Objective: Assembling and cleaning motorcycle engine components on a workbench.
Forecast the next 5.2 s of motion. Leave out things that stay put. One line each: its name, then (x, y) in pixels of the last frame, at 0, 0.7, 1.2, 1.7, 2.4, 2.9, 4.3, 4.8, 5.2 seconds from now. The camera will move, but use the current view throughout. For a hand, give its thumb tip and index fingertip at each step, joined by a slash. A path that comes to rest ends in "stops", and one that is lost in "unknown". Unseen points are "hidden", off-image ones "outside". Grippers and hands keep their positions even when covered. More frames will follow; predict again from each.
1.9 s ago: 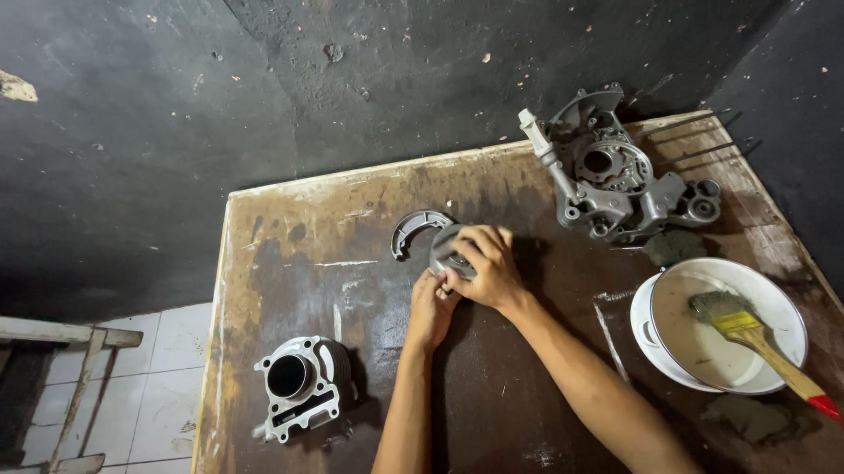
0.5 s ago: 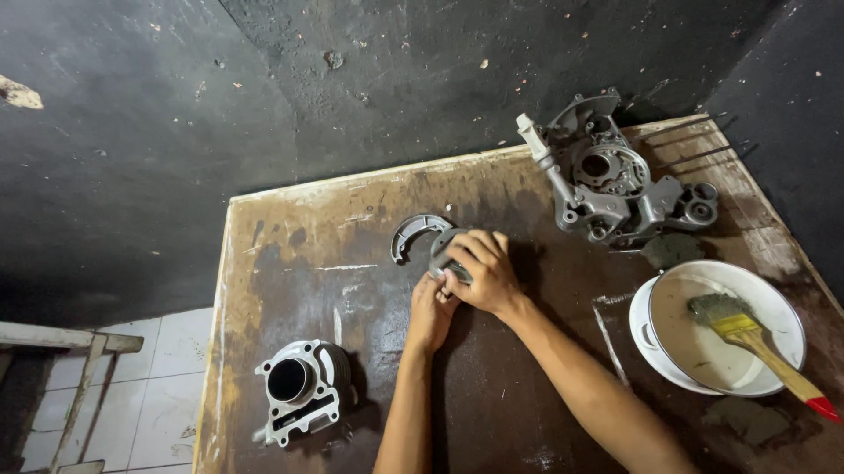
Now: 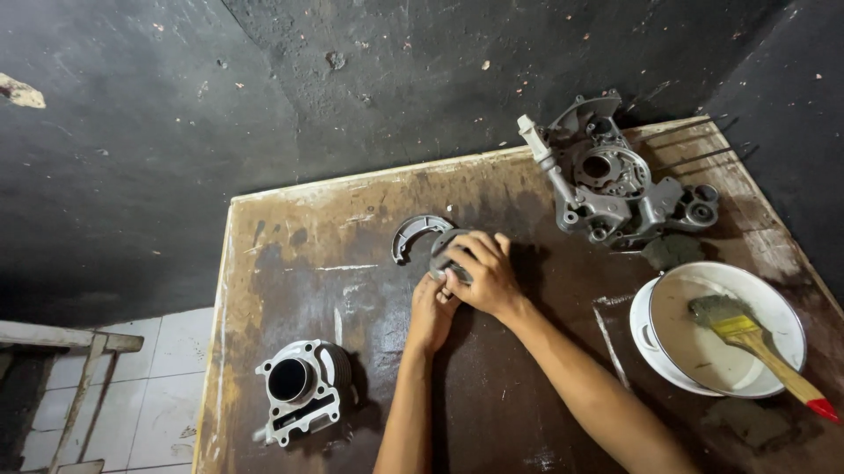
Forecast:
small dark grey abrasive pad: (459, 271) (461, 250) (466, 272) (463, 264) (467, 274) (465, 271) (471, 275) (453, 273) (472, 267)
left hand: (440, 275)/(449, 267) (441, 275)/(450, 265) (431, 272)/(448, 267) (433, 273)/(441, 264) (421, 268)/(433, 259) (415, 268)/(427, 262) (416, 267)/(438, 261) (434, 273)/(437, 266) (434, 272)/(434, 261)
right hand: (446, 273)/(447, 256) (446, 266)/(456, 246) (445, 274)/(461, 262) (440, 289)/(459, 254) (444, 279)/(458, 250) (439, 291)/(456, 253) (447, 285)/(460, 254) (449, 284)/(451, 258) (450, 275)/(462, 243)

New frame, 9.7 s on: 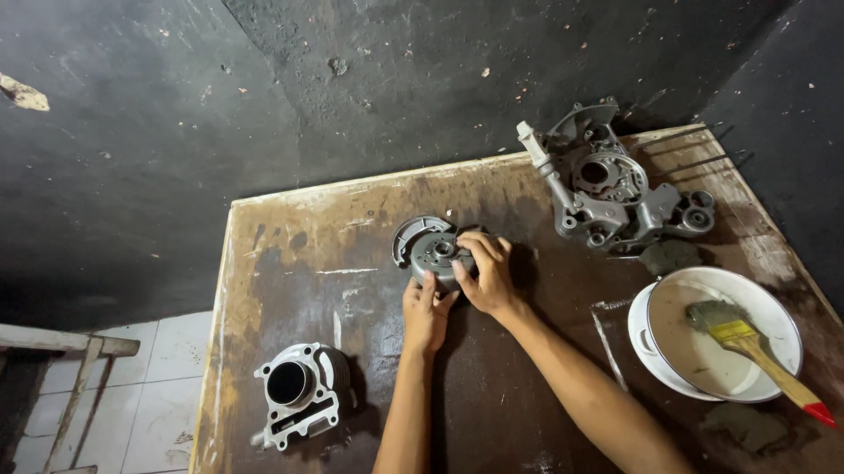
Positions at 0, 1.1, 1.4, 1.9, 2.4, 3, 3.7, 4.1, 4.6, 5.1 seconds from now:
left hand: (426, 272)/(436, 266) (425, 272)/(437, 265) (425, 270)/(437, 264) (428, 273)/(438, 266) (425, 272)/(436, 266) (425, 272)/(437, 267) (425, 274)/(438, 268) (410, 273)/(436, 261) (425, 275)/(433, 268) (447, 280)/(444, 262)
right hand: (453, 262)/(460, 245) (449, 270)/(455, 244) (449, 265)/(457, 240) (452, 271)/(462, 257) (449, 269)/(460, 247) (450, 279)/(459, 259) (449, 279)/(461, 259) (440, 293)/(460, 254) (445, 286)/(462, 250) (452, 277)/(455, 257)

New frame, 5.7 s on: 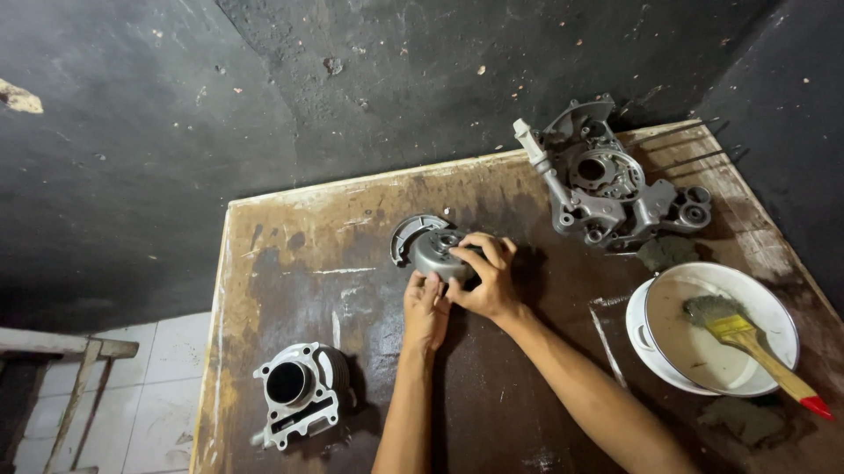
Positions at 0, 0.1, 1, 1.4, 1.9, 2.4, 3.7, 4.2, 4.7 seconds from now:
right hand: (449, 280)/(454, 252) (454, 279)/(453, 253) (453, 267)/(460, 248) (455, 273)/(456, 259) (453, 269)/(453, 253) (454, 264)/(457, 251) (453, 265)/(456, 256) (447, 280)/(448, 269) (458, 263)/(456, 254)

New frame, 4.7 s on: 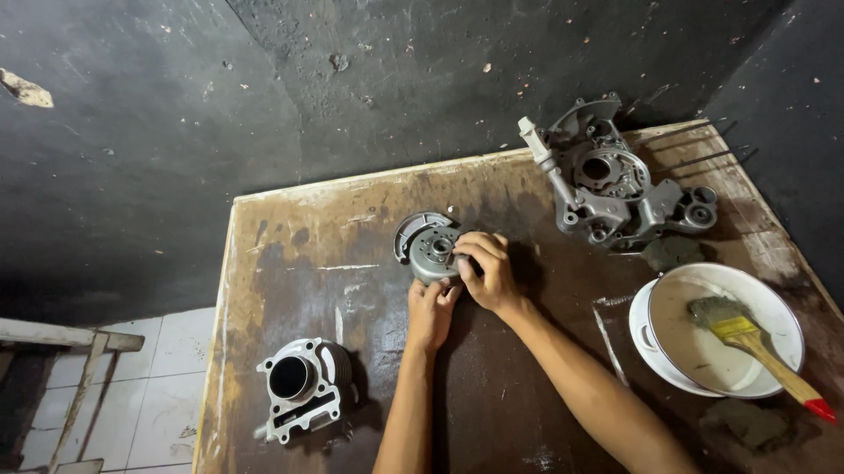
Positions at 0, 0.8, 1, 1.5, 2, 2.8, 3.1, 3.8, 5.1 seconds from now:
small dark grey abrasive pad: (468, 263) (455, 274) (468, 262) (462, 270) (465, 264) (462, 272) (463, 257) (462, 264) (450, 279)
left hand: (443, 279)/(441, 266) (439, 280)/(438, 268) (442, 280)/(441, 268) (440, 281)/(439, 269) (439, 281)/(438, 271) (438, 281)/(437, 271) (432, 278)/(437, 268) (423, 271)/(443, 258) (421, 274)/(440, 267)
right hand: (459, 261)/(457, 252) (463, 276)/(451, 264) (463, 263)/(457, 251) (457, 275)/(457, 257) (454, 270)/(457, 251) (451, 278)/(456, 260) (452, 262)/(456, 248) (455, 271)/(455, 255) (446, 287)/(449, 269)

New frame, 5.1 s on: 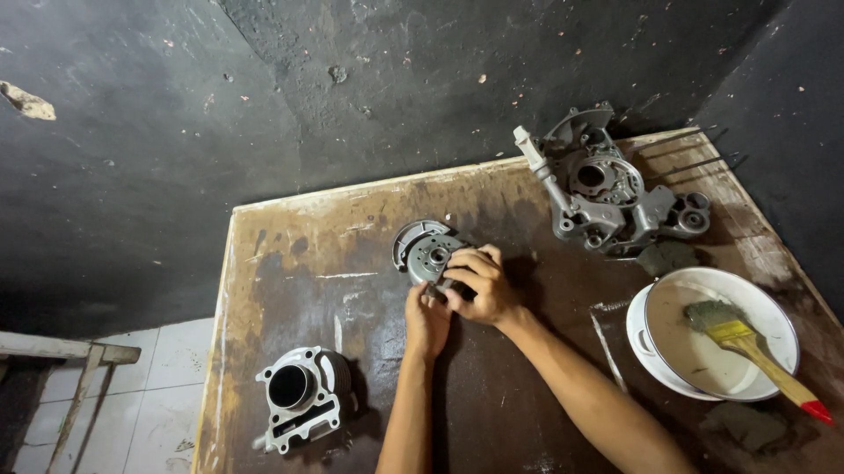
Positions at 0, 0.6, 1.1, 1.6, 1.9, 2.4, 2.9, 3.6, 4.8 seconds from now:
small dark grey abrasive pad: (450, 284) (459, 281) (466, 272) (453, 282) (458, 280) (466, 272) (462, 276) (458, 278) (461, 264)
right hand: (446, 293)/(448, 275) (447, 280)/(450, 269) (454, 267)/(460, 261) (444, 286)/(447, 274) (450, 278)/(452, 270) (454, 268)/(457, 262) (453, 271)/(457, 264) (449, 276)/(453, 270) (451, 269)/(459, 255)

